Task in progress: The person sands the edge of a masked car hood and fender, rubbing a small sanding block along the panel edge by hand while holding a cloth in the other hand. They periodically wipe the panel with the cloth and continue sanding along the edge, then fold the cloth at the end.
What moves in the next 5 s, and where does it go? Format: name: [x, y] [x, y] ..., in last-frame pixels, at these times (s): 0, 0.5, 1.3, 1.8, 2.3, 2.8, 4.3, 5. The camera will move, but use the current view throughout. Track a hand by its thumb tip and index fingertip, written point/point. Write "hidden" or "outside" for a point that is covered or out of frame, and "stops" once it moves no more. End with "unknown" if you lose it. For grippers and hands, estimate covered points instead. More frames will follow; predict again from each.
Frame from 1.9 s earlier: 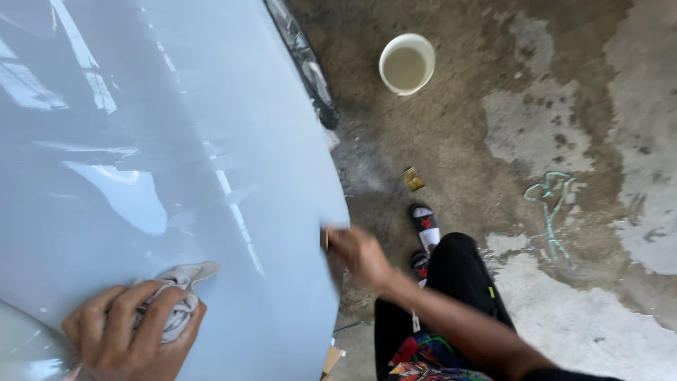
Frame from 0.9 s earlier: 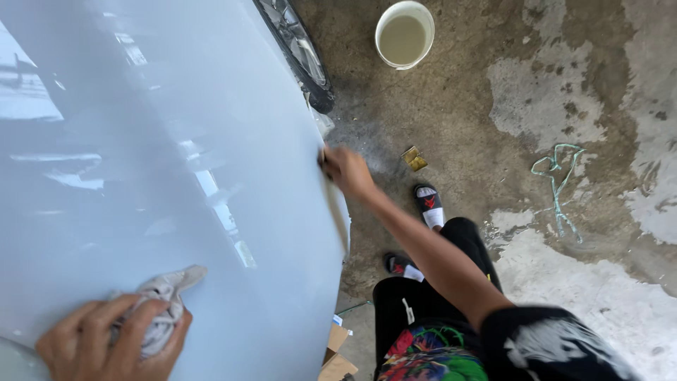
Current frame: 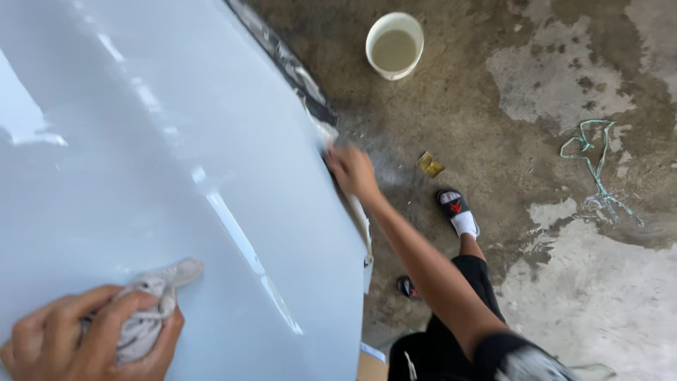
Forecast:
small dark sanding block: [327, 158] [312, 136] [336, 212] [343, 216] [340, 213] [344, 260] [310, 130] [358, 239]
light grey cloth: [146, 310] [163, 326] [178, 212] [186, 202] [188, 209] [193, 248] [188, 283] [201, 286]
left hand: [152, 324]/[142, 312] [166, 345]/[152, 342] [195, 223]/[183, 204] [202, 212]/[184, 197] [197, 214]/[183, 203] [205, 246]/[189, 238] [193, 270]/[186, 265] [208, 282]/[197, 273]
right hand: [330, 165]/[332, 159] [322, 163]/[320, 149] [344, 205]/[343, 197] [336, 190]/[336, 201] [337, 192]/[343, 210] [333, 203]/[348, 219] [317, 124]/[324, 144] [346, 182]/[354, 196]

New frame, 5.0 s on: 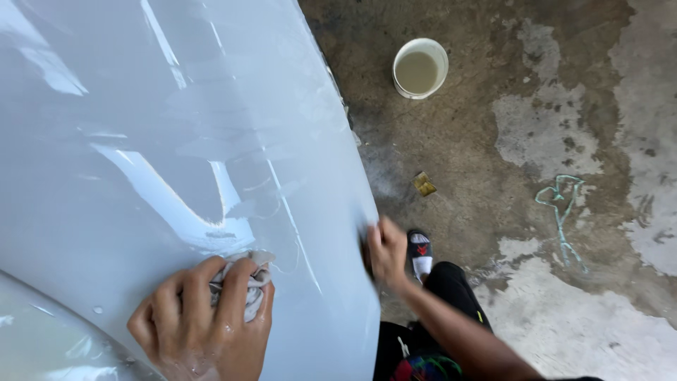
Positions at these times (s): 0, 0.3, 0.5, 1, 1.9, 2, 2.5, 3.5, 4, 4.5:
small dark sanding block: [367, 252] [364, 216] [362, 188] [357, 160] [322, 123] [335, 194] [341, 273] [348, 232] [341, 155] [342, 144]
light grey cloth: [245, 282] [242, 277] [243, 277] [243, 269] [246, 264] [247, 262] [244, 264] [251, 262] [245, 273] [243, 268]
left hand: [251, 278]/[245, 270] [248, 279]/[243, 270] [251, 279]/[244, 267] [250, 267]/[242, 255] [258, 262]/[249, 249] [258, 263]/[249, 250] [253, 265]/[247, 252] [256, 261]/[249, 248] [248, 263]/[242, 262] [246, 259]/[245, 255]
right hand: [367, 197]/[369, 211] [368, 181]/[366, 191] [366, 163]/[366, 178] [364, 157]/[368, 174] [332, 128]/[335, 151] [341, 176]/[348, 196] [339, 217]/[349, 235] [349, 198]/[359, 213] [348, 144]/[355, 163] [349, 145]/[353, 162]

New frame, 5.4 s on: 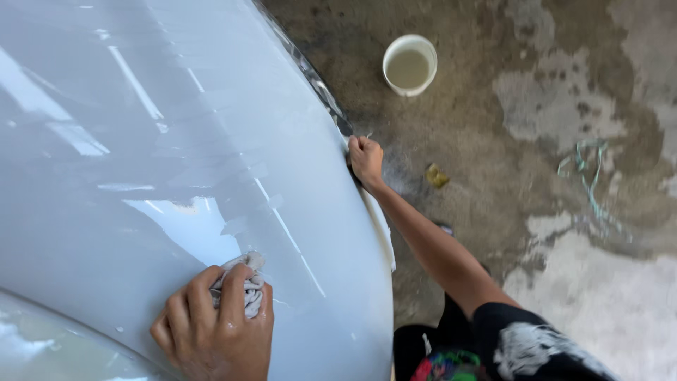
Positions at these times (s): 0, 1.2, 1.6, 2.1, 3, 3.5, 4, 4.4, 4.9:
small dark sanding block: [350, 164] [344, 207] [343, 260] [325, 194] [348, 175] [345, 150] [354, 161] [360, 172] [325, 156]
light grey cloth: [243, 285] [250, 281] [251, 287] [255, 279] [256, 278] [251, 282] [250, 280] [251, 284] [248, 286]
left hand: [247, 287]/[246, 278] [259, 282]/[250, 266] [261, 288]/[247, 271] [265, 288]/[250, 270] [272, 289]/[256, 276] [261, 285]/[250, 277] [259, 289]/[251, 281] [262, 289]/[246, 281] [252, 281]/[243, 290]
right hand: [356, 152]/[358, 168] [345, 182]/[354, 194] [342, 217]/[358, 231] [325, 176]/[341, 191] [349, 161]/[356, 176] [348, 147]/[354, 164] [358, 148]/[360, 166] [361, 161]/[367, 177] [331, 159]/[340, 177]

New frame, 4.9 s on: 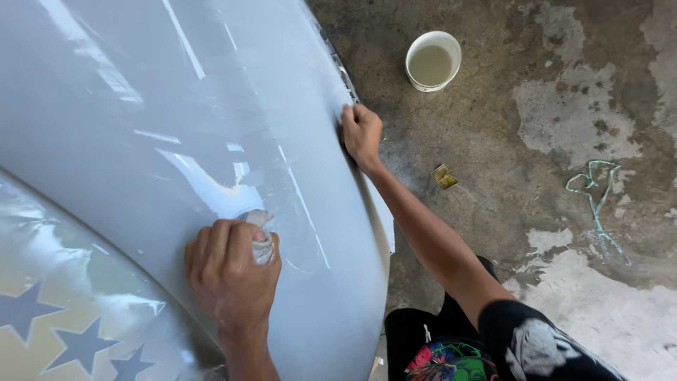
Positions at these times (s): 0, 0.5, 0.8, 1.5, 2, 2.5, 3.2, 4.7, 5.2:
small dark sanding block: [343, 134] [348, 136] [356, 181] [347, 218] [355, 253] [355, 248] [359, 147] [373, 239] [364, 209]
light grey cloth: [259, 238] [269, 231] [270, 232] [267, 230] [266, 226] [262, 232] [247, 251] [250, 247] [258, 238]
left hand: [263, 235]/[255, 239] [276, 232]/[266, 225] [280, 235]/[266, 224] [275, 231]/[263, 222] [277, 235]/[263, 222] [270, 238]/[263, 226] [261, 259]/[262, 238] [254, 266]/[256, 245] [265, 247]/[266, 225]
right hand: [348, 139]/[354, 157] [351, 129]/[359, 149] [360, 156]/[366, 172] [349, 184]/[355, 200] [345, 205]/[357, 216] [356, 204]/[368, 218] [363, 142]/[365, 158] [375, 194]/[376, 201] [363, 172]/[367, 190]

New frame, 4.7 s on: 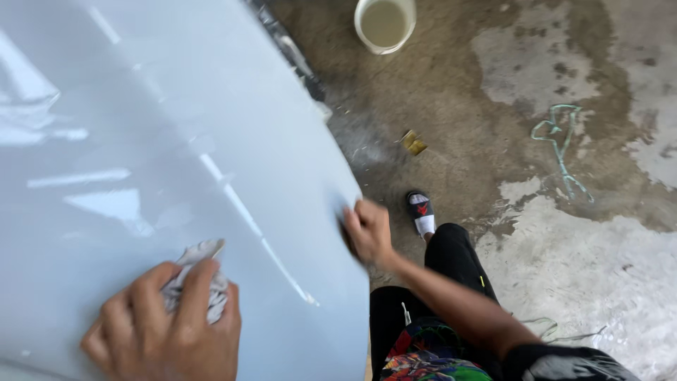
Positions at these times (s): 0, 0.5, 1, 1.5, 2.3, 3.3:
small dark sanding block: [346, 231] [331, 202] [282, 154] [222, 115] [281, 135] [341, 177]
light grey cloth: [201, 282] [207, 272] [201, 275] [188, 281] [169, 293] [194, 268]
left hand: [211, 301]/[208, 278] [219, 279]/[212, 256] [211, 279]/[209, 260] [200, 285]/[198, 268] [181, 309]/[172, 286] [209, 271]/[204, 256]
right hand: [341, 182]/[344, 188] [323, 161]/[332, 179] [287, 140]/[301, 163] [249, 147]/[268, 164] [288, 132]/[298, 150] [338, 154]/[344, 165]

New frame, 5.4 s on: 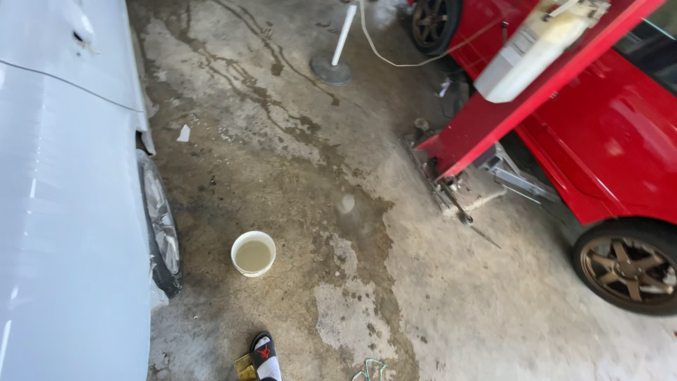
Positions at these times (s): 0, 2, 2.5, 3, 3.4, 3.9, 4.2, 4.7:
light grey cloth: hidden hidden hidden [216, 292] [192, 290] [235, 258] [198, 272] [217, 265]
left hand: [207, 359]/[193, 355] outside unknown

